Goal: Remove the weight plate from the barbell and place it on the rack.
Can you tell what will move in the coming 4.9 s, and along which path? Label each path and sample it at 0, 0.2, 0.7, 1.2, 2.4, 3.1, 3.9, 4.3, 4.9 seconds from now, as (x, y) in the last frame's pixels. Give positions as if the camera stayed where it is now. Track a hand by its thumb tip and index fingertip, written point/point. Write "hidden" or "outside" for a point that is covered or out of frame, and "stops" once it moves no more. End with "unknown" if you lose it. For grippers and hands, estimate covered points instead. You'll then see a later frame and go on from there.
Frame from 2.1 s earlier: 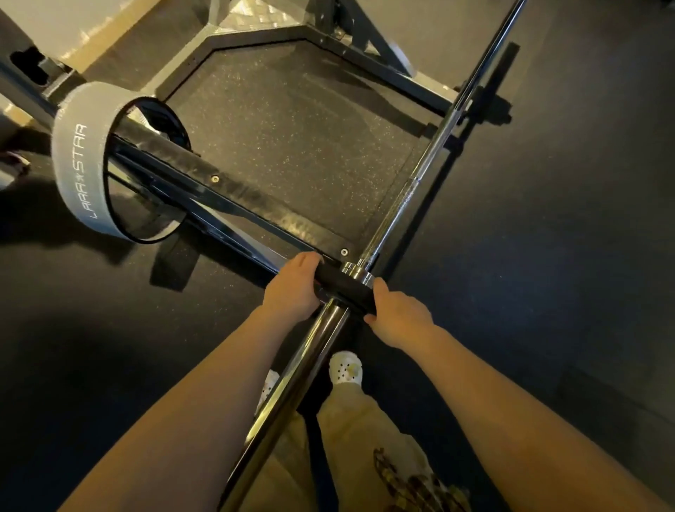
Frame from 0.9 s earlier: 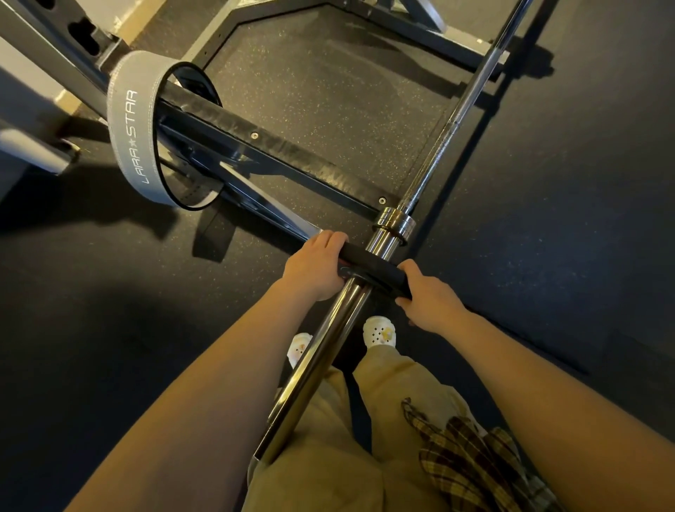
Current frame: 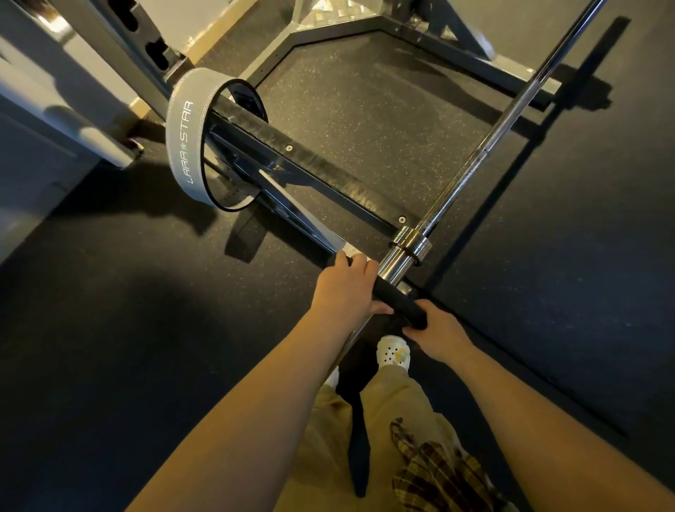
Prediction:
small black weight plate with red markings: (388, 297) (383, 292) (371, 291) (369, 312) (357, 333) (326, 344) (339, 358) (325, 360) (328, 368)
left hand: (392, 301)/(373, 258) (387, 300)/(370, 256) (360, 291)/(350, 260) (357, 308)/(349, 277) (351, 334)/(336, 296) (316, 347)/(311, 312) (324, 346)/(320, 318) (305, 350)/(304, 324) (316, 362)/(306, 323)
right hand: (404, 330)/(408, 305) (401, 328)/(406, 306) (386, 317)/(398, 305) (381, 344)/(394, 326) (377, 364)/(383, 343) (356, 380)/(360, 360) (362, 388)/(366, 361) (351, 395)/(358, 373) (348, 396)/(357, 367)

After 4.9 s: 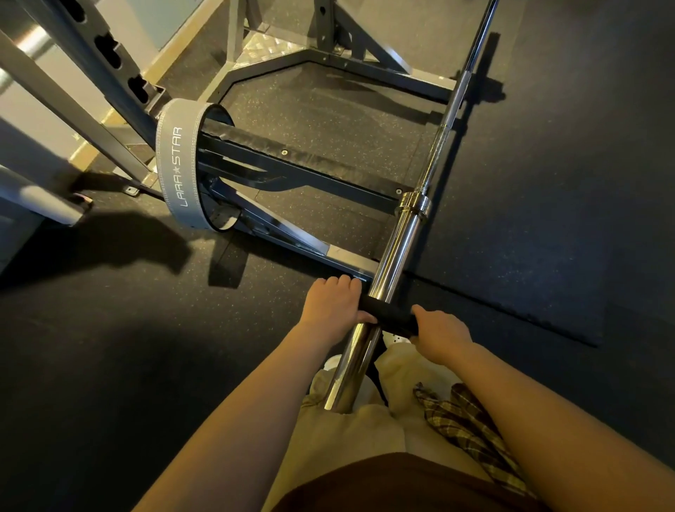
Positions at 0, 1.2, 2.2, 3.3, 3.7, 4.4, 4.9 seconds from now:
small black weight plate with red markings: (385, 315) (386, 319) (381, 334) (352, 355) (342, 374) (366, 388) (348, 410)
left hand: (377, 308)/(356, 282) (381, 313)/(360, 286) (379, 332)/(357, 301) (340, 355)/(329, 335) (328, 373)/(321, 346) (336, 374)/(344, 347) (314, 402)/(323, 372)
right hand: (408, 334)/(406, 311) (409, 340)/(404, 319) (403, 359)/(400, 338) (383, 376)/(386, 365) (376, 395)/(378, 378) (385, 414)/(384, 392) (369, 433)/(373, 405)

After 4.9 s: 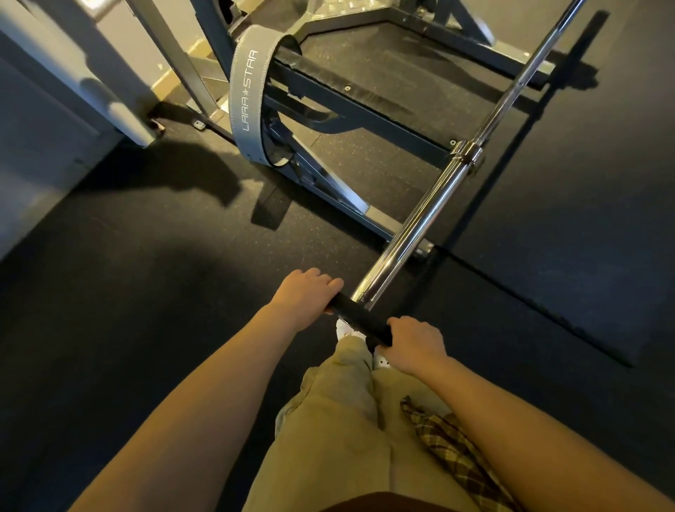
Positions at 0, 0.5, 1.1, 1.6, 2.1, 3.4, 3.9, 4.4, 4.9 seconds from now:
small black weight plate with red markings: (360, 319) (345, 324) (177, 277) (89, 238) (49, 126) outside outside outside outside
left hand: (331, 302)/(344, 280) (316, 307)/(325, 297) (156, 285)/(156, 278) (62, 253)/(64, 248) (25, 140)/(28, 140) outside outside outside outside
right hand: (374, 343)/(383, 324) (363, 349)/(368, 337) (197, 272)/(203, 263) (108, 220)/(113, 213) (68, 113)/(70, 111) outside outside outside outside

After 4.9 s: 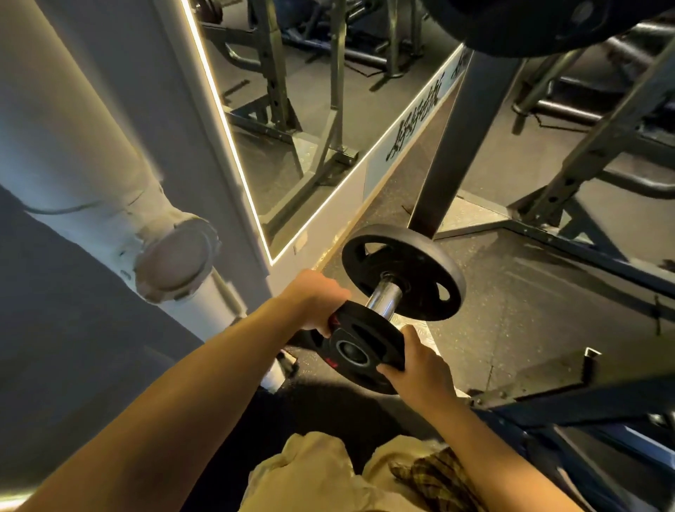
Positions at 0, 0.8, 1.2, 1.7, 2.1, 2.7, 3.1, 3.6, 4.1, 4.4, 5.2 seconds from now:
small black weight plate with red markings: (359, 347) (361, 344) (365, 342) (364, 339) (366, 336) (368, 331) (368, 328) (370, 322) (374, 316) (385, 300) (389, 293)
left hand: (335, 329)/(339, 313) (339, 323)/(341, 307) (344, 319)/(349, 304) (345, 315)/(348, 294) (347, 311)/(349, 290) (348, 311)/(348, 290) (349, 307)/(350, 285) (348, 306)/(349, 282) (347, 296)/(349, 277) (356, 281)/(362, 257) (360, 276)/(364, 249)
right hand: (375, 362)/(392, 334) (379, 357)/(398, 328) (380, 364)/(406, 338) (382, 363)/(408, 336) (387, 355)/(415, 329) (389, 349)/(420, 327) (390, 343)/(422, 321) (396, 336)/(424, 312) (403, 332)/(425, 307) (420, 313)/(440, 284) (432, 308)/(446, 298)

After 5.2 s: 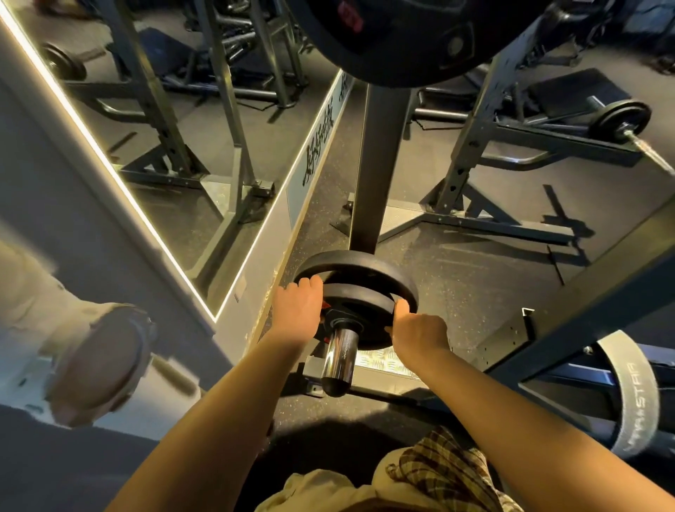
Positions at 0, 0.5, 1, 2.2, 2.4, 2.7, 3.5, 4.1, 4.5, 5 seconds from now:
left hand: (318, 309)/(313, 281) (318, 300)/(309, 293) (326, 353)/(322, 354) outside outside outside outside outside outside outside
right hand: (394, 318)/(403, 305) (394, 357)/(408, 344) (482, 417)/(485, 412) outside outside outside outside outside outside outside

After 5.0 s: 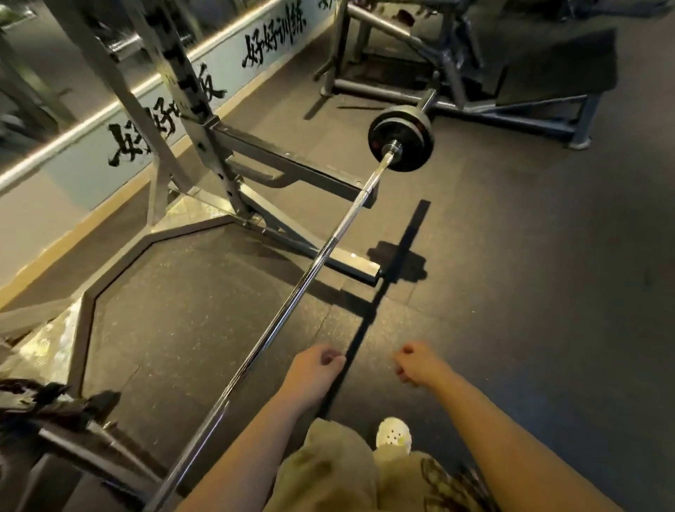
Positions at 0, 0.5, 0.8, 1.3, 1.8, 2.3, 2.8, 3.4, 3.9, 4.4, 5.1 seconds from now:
left hand: (342, 360)/(342, 354) (406, 221)/(408, 223) (417, 155)/(420, 156) (432, 109)/(436, 109) (414, 99)/(395, 99) (418, 114)/(391, 109) (414, 105)/(404, 104) (411, 108)/(420, 137) (421, 122)/(428, 139) (426, 114)/(433, 135) (428, 114)/(421, 130)
right hand: (394, 355)/(393, 363) (460, 233)/(464, 238) (465, 180)/(471, 182) (457, 110)/(463, 110) (424, 100)/(429, 101) (404, 110)/(412, 117) (400, 113)/(396, 122) (395, 111)/(385, 122) (400, 113)/(383, 122) (385, 121)/(384, 127) (395, 108)/(388, 116)

